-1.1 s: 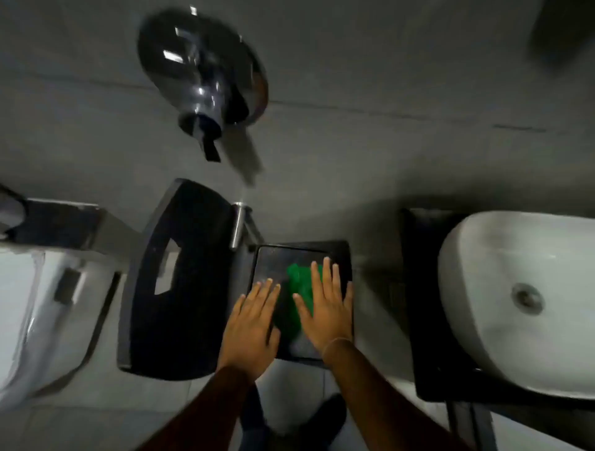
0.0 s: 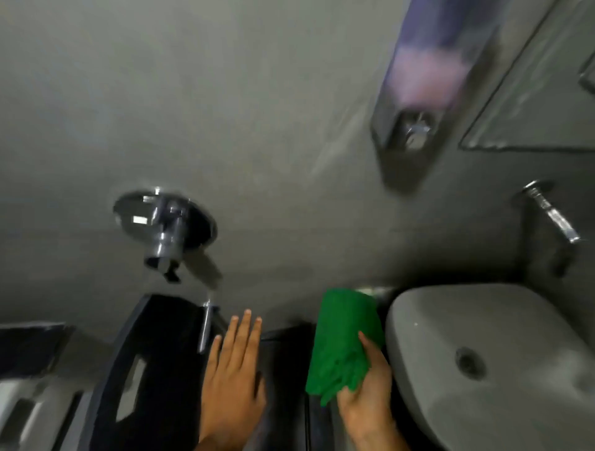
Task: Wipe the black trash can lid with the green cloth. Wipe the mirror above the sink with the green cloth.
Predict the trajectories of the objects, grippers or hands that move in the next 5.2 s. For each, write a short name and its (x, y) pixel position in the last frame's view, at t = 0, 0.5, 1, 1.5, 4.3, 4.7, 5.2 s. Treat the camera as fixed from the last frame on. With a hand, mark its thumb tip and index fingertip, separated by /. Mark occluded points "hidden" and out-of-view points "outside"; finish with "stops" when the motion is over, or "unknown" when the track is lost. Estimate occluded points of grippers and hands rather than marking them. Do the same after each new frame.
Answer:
green cloth: (342, 344) (557, 98) (544, 74) outside outside outside (515, 111)
right hand: (358, 333)/(348, 321) (495, 141)/(480, 147) (480, 96)/(557, 42) outside outside outside (469, 134)/(507, 92)

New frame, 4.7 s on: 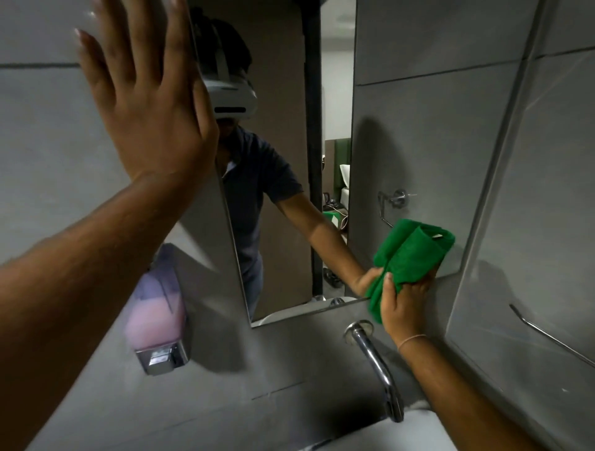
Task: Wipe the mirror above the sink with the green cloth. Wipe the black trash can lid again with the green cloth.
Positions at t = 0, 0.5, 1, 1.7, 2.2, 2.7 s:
green cloth: (411, 262) (282, 291) (231, 306) (204, 442) outside outside
left hand: (191, 71)/outside (191, 69)/outside (192, 69)/outside outside/(50, 408) outside outside
right hand: (388, 274)/(394, 266) (254, 317)/(270, 280) (217, 333)/(219, 295) (202, 434)/(220, 405) outside outside

